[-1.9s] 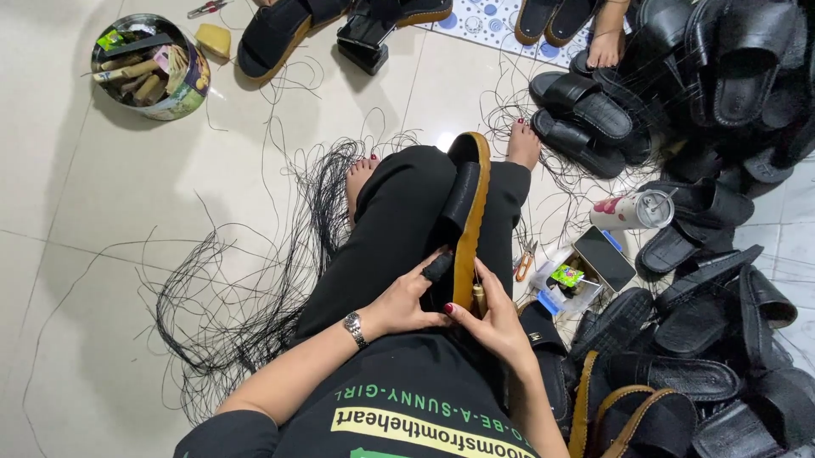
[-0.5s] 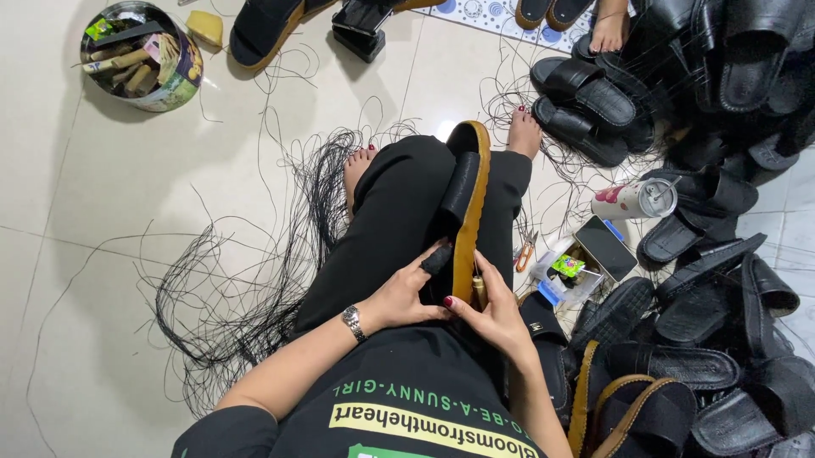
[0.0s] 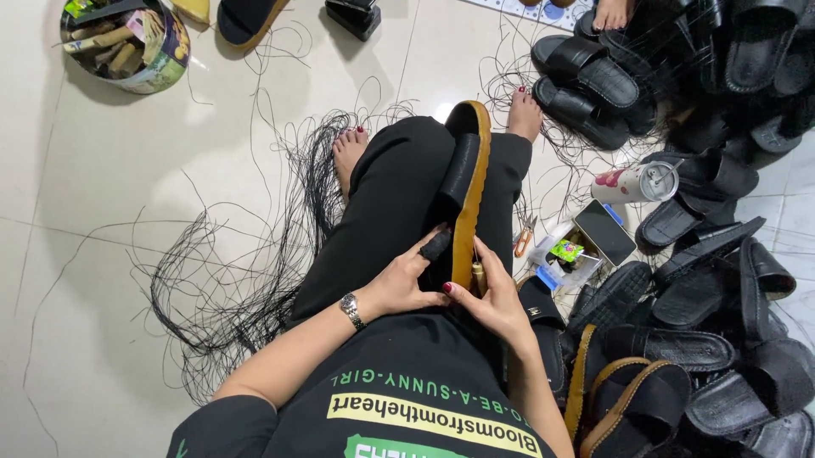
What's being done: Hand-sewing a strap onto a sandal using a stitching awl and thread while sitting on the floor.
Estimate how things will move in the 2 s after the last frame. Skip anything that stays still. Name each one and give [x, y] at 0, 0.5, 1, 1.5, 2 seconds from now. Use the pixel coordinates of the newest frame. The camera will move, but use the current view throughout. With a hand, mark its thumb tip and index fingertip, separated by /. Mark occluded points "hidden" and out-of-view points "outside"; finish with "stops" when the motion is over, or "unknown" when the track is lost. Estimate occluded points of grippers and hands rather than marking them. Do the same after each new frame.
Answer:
brass-handled stitching awl: [479, 272] [498, 276] [486, 302] stops
left hand: [450, 300]/[449, 232] [450, 301]/[446, 235] [447, 297]/[451, 231] [452, 295]/[452, 240] [453, 295]/[446, 261]
right hand: [445, 290]/[473, 235] [485, 290]/[485, 250] [488, 310]/[466, 282] [486, 310]/[463, 281] [482, 307]/[460, 283]

